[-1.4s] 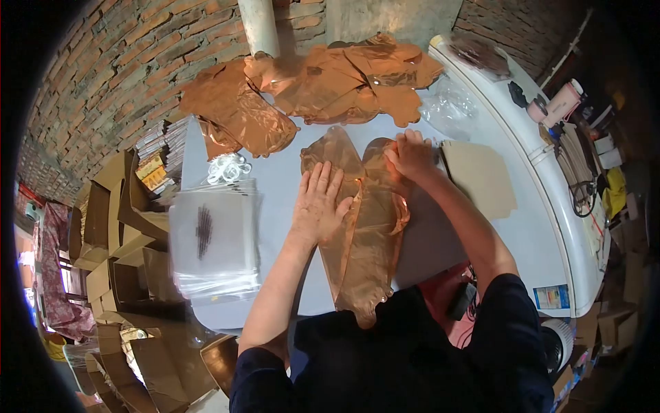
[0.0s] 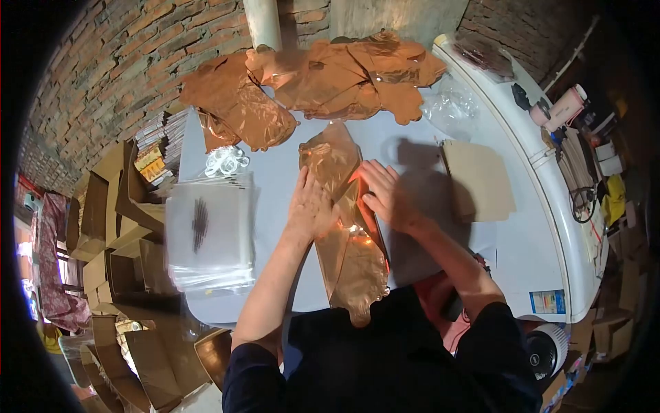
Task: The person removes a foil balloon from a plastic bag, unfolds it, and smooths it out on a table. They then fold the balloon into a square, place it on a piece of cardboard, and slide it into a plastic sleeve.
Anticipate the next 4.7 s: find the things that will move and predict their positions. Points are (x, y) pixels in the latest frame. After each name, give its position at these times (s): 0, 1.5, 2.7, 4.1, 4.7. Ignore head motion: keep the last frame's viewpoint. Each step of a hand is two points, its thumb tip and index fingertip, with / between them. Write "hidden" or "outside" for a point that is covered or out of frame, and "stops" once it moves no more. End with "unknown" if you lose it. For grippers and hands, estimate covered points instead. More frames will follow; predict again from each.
left hand: (339, 200)/(331, 177) (338, 197)/(330, 175) (354, 205)/(340, 172) stops
right hand: (365, 198)/(363, 168) (350, 204)/(345, 169) (352, 176)/(347, 149) (381, 289)/(368, 257) (375, 249)/(364, 236)

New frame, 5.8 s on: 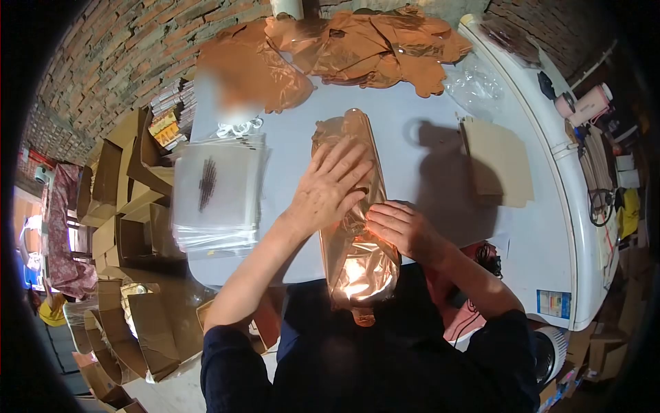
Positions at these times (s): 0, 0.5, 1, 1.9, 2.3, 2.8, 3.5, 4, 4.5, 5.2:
copper foil balloon: (355, 215) (354, 213) (349, 165) (345, 153) stops
left hand: (361, 193)/(369, 162) (362, 201)/(371, 170) (351, 190)/(362, 167) (319, 200)/(307, 176) (318, 195)/(310, 167) (360, 215)/(352, 169) (359, 215)/(355, 171) (353, 206)/(353, 169) (368, 194)/(371, 156) (365, 194)/(364, 157)
right hand: (381, 236)/(371, 224) (375, 246)/(361, 235) (365, 173)/(360, 172) (360, 160)/(366, 170) (358, 159)/(366, 172) (355, 159)/(366, 170) (387, 152)/(391, 145) (370, 219)/(365, 182) (370, 217)/(366, 184) (366, 135)/(379, 135)

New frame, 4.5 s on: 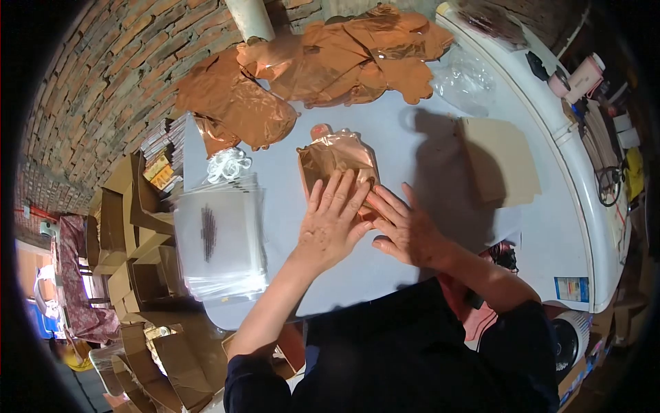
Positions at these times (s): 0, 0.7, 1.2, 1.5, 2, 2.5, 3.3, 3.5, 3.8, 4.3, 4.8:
copper foil balloon: (340, 180) (344, 180) (343, 181) (344, 181) (342, 180) (341, 181) (341, 180) (339, 179) (332, 168) (378, 256) (378, 258)
right hand: (375, 244)/(367, 212) (359, 159)/(372, 155) (354, 151)/(352, 147) (355, 149)/(353, 141) (360, 144)/(353, 127) (351, 157)/(345, 127) (342, 150)/(345, 138) (344, 165)/(344, 159) (347, 155)/(347, 150) (407, 265)/(406, 263) (409, 274)/(396, 274)

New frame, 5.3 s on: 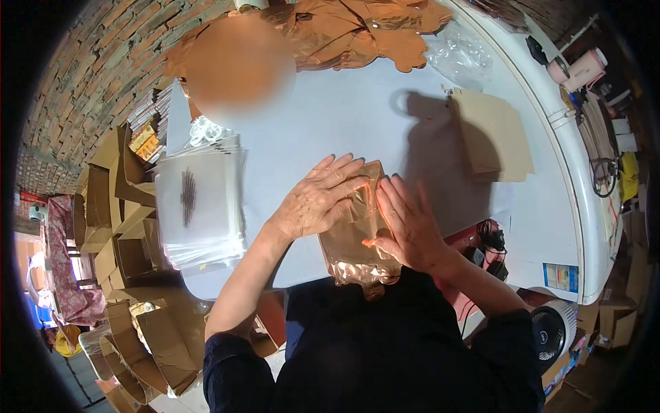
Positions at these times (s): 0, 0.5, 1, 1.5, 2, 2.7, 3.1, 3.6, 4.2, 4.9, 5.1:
left hand: (349, 203)/(366, 179) (354, 210)/(365, 178) (362, 233)/(370, 196) (361, 235)/(370, 198) (361, 234)/(369, 198) (362, 235)/(369, 198) (363, 235)/(368, 199) (364, 236)/(369, 198) (352, 229)/(370, 198) (358, 231)/(370, 197) (361, 230)/(369, 197)
right hand: (376, 242)/(381, 192) (374, 244)/(380, 195) (378, 235)/(381, 190) (366, 213)/(368, 168) (406, 258)/(405, 218) (397, 228)/(388, 202) (420, 254)/(407, 237) (409, 256)/(405, 242) (395, 261)/(383, 240) (381, 259)/(384, 223) (377, 260)/(384, 223)

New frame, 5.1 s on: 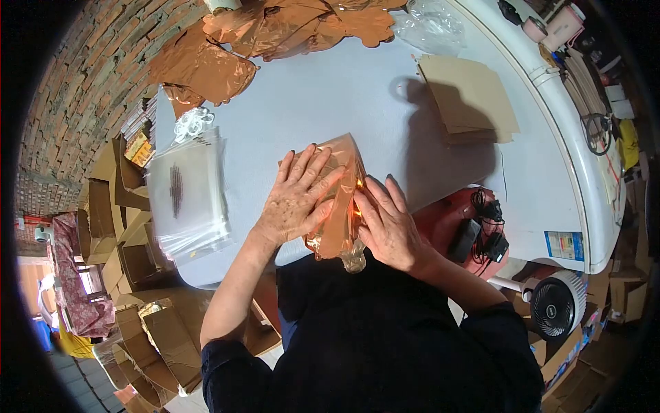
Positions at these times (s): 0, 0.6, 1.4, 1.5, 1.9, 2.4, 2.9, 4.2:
right hand: (357, 232)/(357, 191) (351, 233)/(351, 190) (349, 236)/(354, 198) (348, 235)/(355, 198) (350, 237)/(354, 199) (357, 240)/(352, 202) (379, 251)/(367, 225) (334, 145)/(330, 123)

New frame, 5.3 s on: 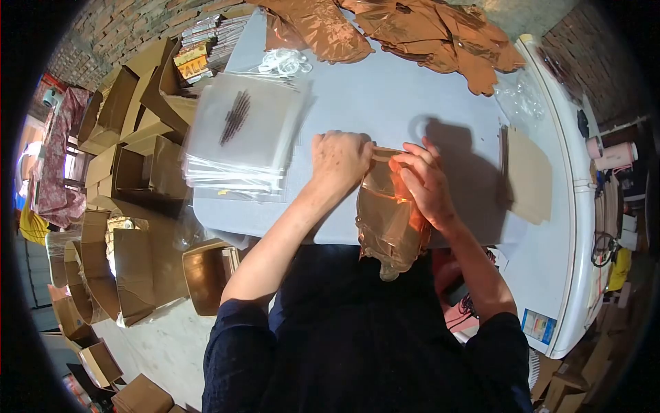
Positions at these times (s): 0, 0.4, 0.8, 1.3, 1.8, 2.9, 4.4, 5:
copper foil balloon: (393, 205) (394, 207) (393, 209) (396, 209) (402, 208) (392, 215) (392, 193) (395, 187)
left hand: (372, 144)/(359, 151) (371, 150)/(362, 145) (386, 172)/(394, 144) (386, 172)/(393, 143) (391, 175)/(396, 142) (353, 245)/(368, 228) (362, 215)/(352, 212) (393, 258)/(406, 226)
right hand: (403, 172)/(398, 160) (399, 174)/(396, 164) (403, 171)/(400, 161) (441, 181)/(432, 164) (429, 247)/(420, 230) (421, 249)/(420, 240) (419, 222)/(426, 226) (416, 220)/(425, 221)

